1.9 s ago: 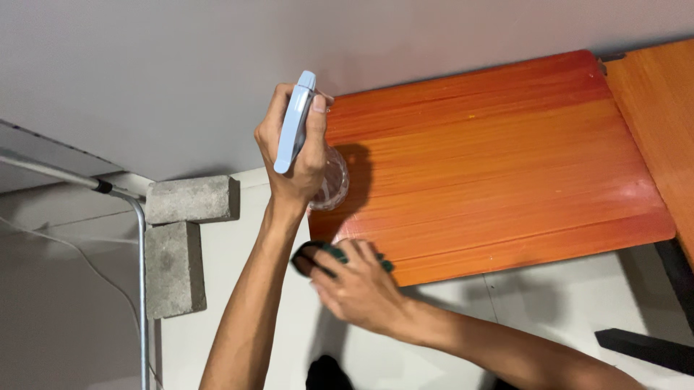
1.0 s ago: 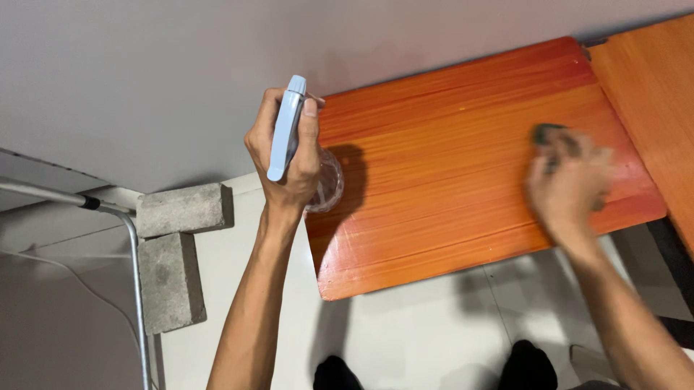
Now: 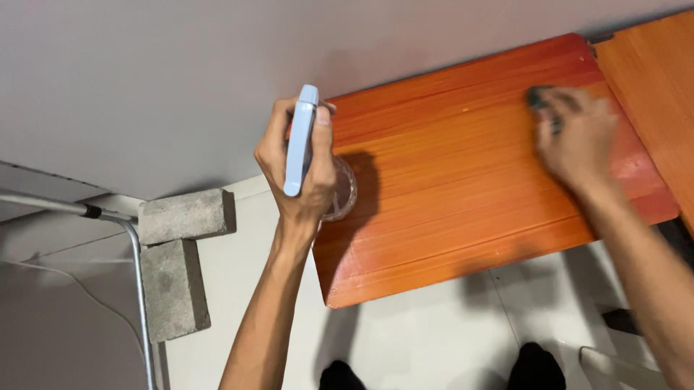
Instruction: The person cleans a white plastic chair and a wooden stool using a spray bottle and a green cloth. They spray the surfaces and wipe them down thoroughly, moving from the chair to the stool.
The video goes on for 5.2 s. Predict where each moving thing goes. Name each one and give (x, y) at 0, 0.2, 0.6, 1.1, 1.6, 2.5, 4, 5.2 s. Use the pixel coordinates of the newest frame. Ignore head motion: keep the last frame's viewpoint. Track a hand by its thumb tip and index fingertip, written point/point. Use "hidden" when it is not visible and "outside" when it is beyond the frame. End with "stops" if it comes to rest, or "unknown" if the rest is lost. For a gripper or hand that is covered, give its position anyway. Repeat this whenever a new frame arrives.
clear spray bottle with blue trigger: (318, 163) (323, 182) (303, 210) (287, 210) (330, 181) (401, 211) (339, 134) (337, 134)
dark green cloth: (555, 112) (607, 96) (382, 132) (324, 119) (477, 81) (623, 81) (526, 163) (537, 87)
left hand: (318, 109)/(320, 106) (326, 134)/(327, 128) (306, 167)/(306, 160) (290, 168)/(289, 161) (336, 136)/(337, 131) (467, 170)/(458, 174) (343, 75)/(344, 87) (340, 78)/(341, 87)
right hand: (549, 120)/(546, 102) (600, 103)/(603, 86) (369, 158)/(355, 133) (315, 132)/(297, 114) (468, 89)/(460, 70) (608, 85)/(609, 68) (516, 187)/(513, 152) (508, 90)/(515, 61)

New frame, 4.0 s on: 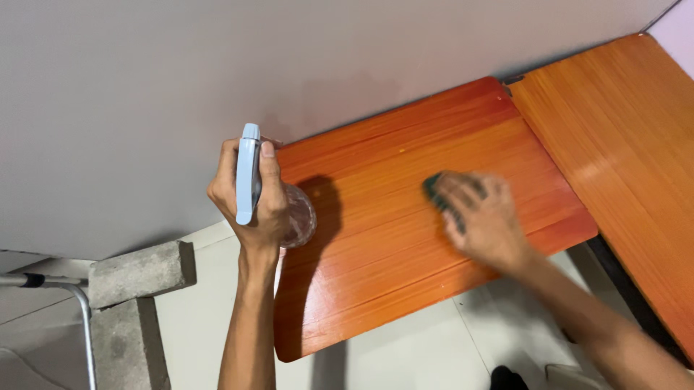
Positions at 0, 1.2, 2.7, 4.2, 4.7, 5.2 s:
dark green cloth: (453, 195) (453, 127) (436, 155) (429, 142) (411, 229) (366, 254)
right hand: (448, 217)/(441, 185) (430, 131)/(432, 106) (420, 169)/(406, 147) (418, 154)/(407, 138) (415, 254)/(396, 228) (367, 285)/(339, 259)

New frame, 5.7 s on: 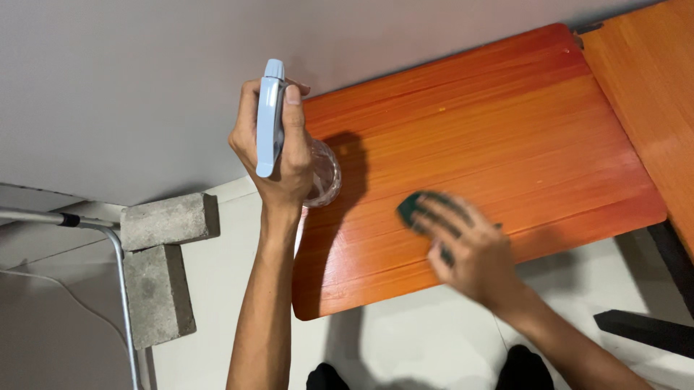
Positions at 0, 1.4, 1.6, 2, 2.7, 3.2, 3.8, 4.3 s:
clear spray bottle with blue trigger: (291, 144) (291, 150) (222, 160) (148, 182) (150, 223) (152, 257) (242, 209) (184, 247)
dark green cloth: (437, 218) (421, 197) (325, 239) (350, 182) (426, 134) (332, 135) (570, 71) (301, 132)
left hand: (290, 86)/(296, 94) (286, 93)/(289, 94) (195, 103)/(210, 104) (103, 122)/(122, 127) (114, 167)/(125, 166) (126, 207)/(127, 200) (229, 162)/(235, 160) (165, 200)/(174, 196)
right hand: (435, 241)/(415, 216) (410, 223)/(401, 190) (319, 274)/(301, 239) (362, 208)/(327, 189) (414, 153)/(405, 124) (330, 166)/(301, 137) (553, 86)/(557, 58) (297, 157)/(277, 128)

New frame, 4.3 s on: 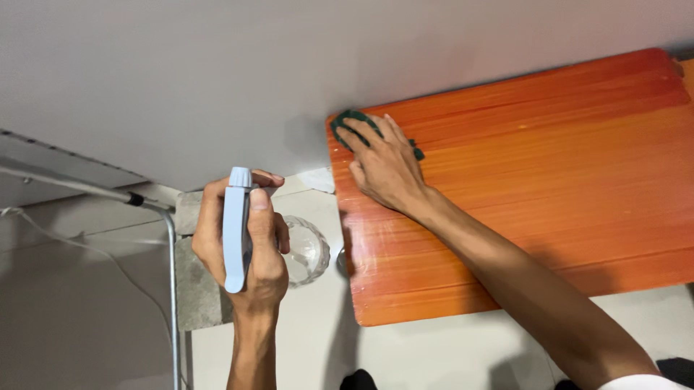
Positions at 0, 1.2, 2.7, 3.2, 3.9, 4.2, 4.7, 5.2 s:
clear spray bottle with blue trigger: (266, 238) (372, 192) (358, 192) (326, 189) (349, 189) (353, 185) (377, 185) (373, 187)
dark green cloth: (367, 133) (592, 76) (443, 101) (442, 82) (535, 96) (661, 112) (548, 182) (478, 184)
left hand: (255, 191)/(260, 187) (379, 146)/(378, 136) (362, 147)/(367, 141) (322, 142)/(327, 137) (352, 142)/(352, 139) (357, 135)/(356, 130) (384, 138)/(383, 132) (384, 141)/(384, 137)
right hand: (359, 159)/(343, 127) (579, 96)/(578, 65) (442, 118)/(442, 92) (433, 98)/(441, 81) (539, 125)/(539, 96) (652, 136)/(665, 105) (543, 197)/(550, 176) (475, 203)/(472, 170)

